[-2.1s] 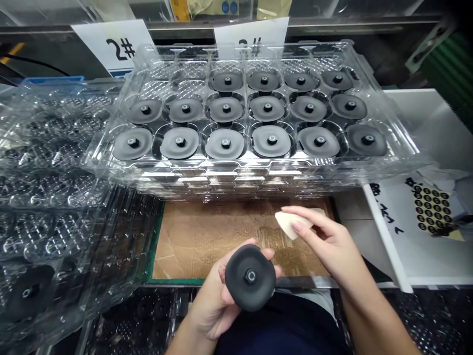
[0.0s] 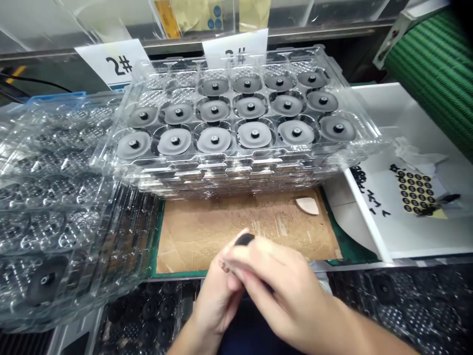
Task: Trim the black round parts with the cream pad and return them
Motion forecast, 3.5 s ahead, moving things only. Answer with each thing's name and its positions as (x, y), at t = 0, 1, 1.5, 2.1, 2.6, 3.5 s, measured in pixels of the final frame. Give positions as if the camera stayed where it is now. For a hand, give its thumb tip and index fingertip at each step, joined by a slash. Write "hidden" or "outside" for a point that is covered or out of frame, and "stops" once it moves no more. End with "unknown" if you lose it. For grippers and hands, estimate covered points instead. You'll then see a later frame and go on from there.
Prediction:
black round part: (243, 243) (240, 242) (239, 242) (241, 256) (246, 238) (242, 239)
cream wedge-shaped pad: (232, 266) (264, 247) (271, 243) (234, 237) (259, 257) (249, 224)
right hand: (249, 267)/(230, 260) (255, 255)/(236, 256) (270, 247)/(267, 235) (244, 248)/(229, 244) (271, 253)/(255, 245) (264, 227)/(250, 216)

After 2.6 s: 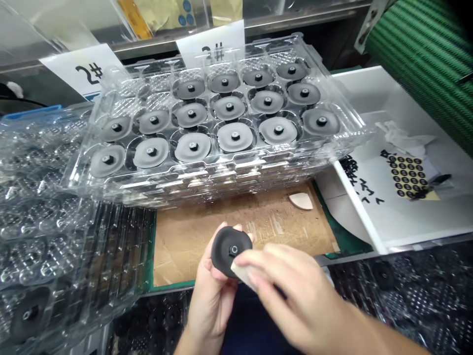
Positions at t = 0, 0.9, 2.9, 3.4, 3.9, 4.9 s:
black round part: (232, 251) (230, 252) (227, 318) (230, 279) (229, 270) (225, 272)
cream wedge-shaped pad: (245, 273) (234, 237) hidden (258, 243) (244, 264) (221, 250)
left hand: (225, 260)/(224, 229) (218, 257)/(220, 227) (235, 289)/(240, 265) (206, 297)/(232, 246) (212, 288)/(225, 241) (214, 299)/(221, 238)
right hand: (257, 268)/(241, 260) (249, 239)/(234, 228) (225, 280)/(208, 285) (263, 247)/(255, 241) (262, 248)/(248, 243) (252, 261)/(232, 256)

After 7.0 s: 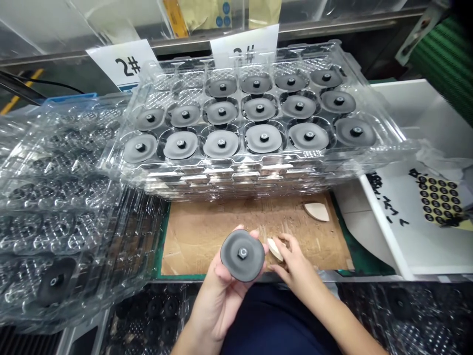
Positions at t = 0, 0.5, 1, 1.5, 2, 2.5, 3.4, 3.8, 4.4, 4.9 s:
black round part: (242, 255) (250, 260) (262, 282) (251, 273) (242, 266) (238, 275) (239, 268) (251, 282) (249, 269) (237, 254)
cream wedge-shaped pad: (275, 249) (253, 288) (280, 268) (263, 264) (247, 260) (232, 256) (277, 248) (292, 246) (295, 241) (231, 277)
left hand: (222, 265)/(238, 230) (248, 286)/(246, 239) (251, 312)/(260, 249) unknown
right hand: (273, 256)/(268, 241) (262, 292)/(238, 284) (294, 278)/(270, 267) (247, 291)/(230, 293) (267, 251)/(259, 247) (246, 274)/(228, 268) (250, 310)/(222, 315) (291, 242)/(282, 234) (293, 240)/(284, 230) (248, 284)/(225, 272)

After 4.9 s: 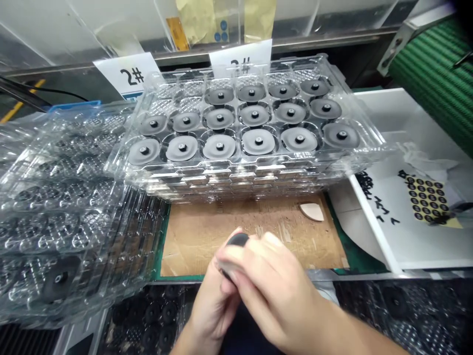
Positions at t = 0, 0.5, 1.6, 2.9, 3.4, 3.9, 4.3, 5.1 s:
black round part: (236, 247) (239, 273) (245, 270) (165, 351) outside hidden hidden hidden
black round part: hidden hidden hidden hidden hidden hidden (224, 298) (267, 269)
cream wedge-shaped pad: (230, 268) (250, 235) (266, 232) stops
left hand: (233, 273)/(239, 234) (215, 287)/(248, 240) (252, 287)/(197, 253) outside/(165, 352) outside (122, 352)/(119, 348) (185, 324)/(197, 329) (253, 287)/(274, 286)
right hand: (245, 268)/(224, 260) (261, 230)/(238, 234) (280, 250)/(272, 243) unknown

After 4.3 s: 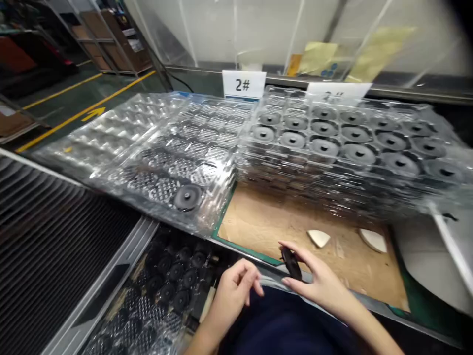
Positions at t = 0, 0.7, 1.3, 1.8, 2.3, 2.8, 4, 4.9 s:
black round part: (290, 263) (347, 251) (329, 219) (323, 216) (300, 210) (321, 215) (350, 212) (326, 206)
cream wedge-shaped pad: (319, 238) (319, 238) (319, 238) (319, 238) (318, 233) (326, 223) (342, 233) (322, 246)
left hand: (254, 268)/(258, 279) (320, 266)/(364, 259) (326, 218)/(319, 206) (316, 213)/(316, 204) (292, 203)/(289, 201) (330, 216)/(318, 208) (353, 212)/(338, 200) (325, 203)/(313, 196)
right hand: (286, 277)/(280, 245) (369, 256)/(322, 242) (364, 246)/(352, 214) (357, 233)/(348, 219) (319, 229)/(313, 223) (342, 211)/(331, 206) (374, 224)/(362, 217) (329, 246)/(323, 234)

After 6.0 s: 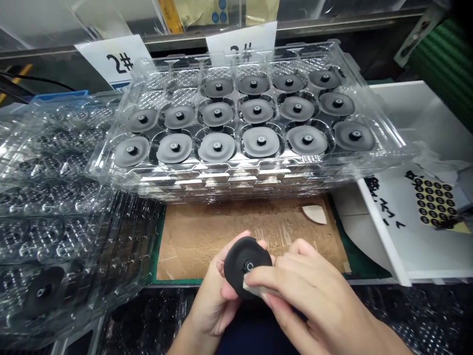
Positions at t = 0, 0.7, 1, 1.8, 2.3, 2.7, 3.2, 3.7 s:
black round part: (247, 267) (252, 274) (245, 269) (237, 249) (248, 264) (243, 259) (239, 254) (242, 253)
cream wedge-shaped pad: (254, 287) hidden hidden (239, 270) (278, 273) (233, 264) (266, 240) (268, 228)
left hand: (233, 290)/(247, 238) (235, 290)/(262, 248) (229, 276)/(248, 244) (237, 259)/(236, 230) (240, 281)/(241, 233) unknown
right hand: (278, 292)/(254, 290) (247, 262)/(224, 266) (245, 240)/(227, 242) (244, 262)/(226, 262) (277, 267)/(259, 264) (246, 278)/(226, 283) (272, 240)/(261, 232) (270, 229)/(265, 221)

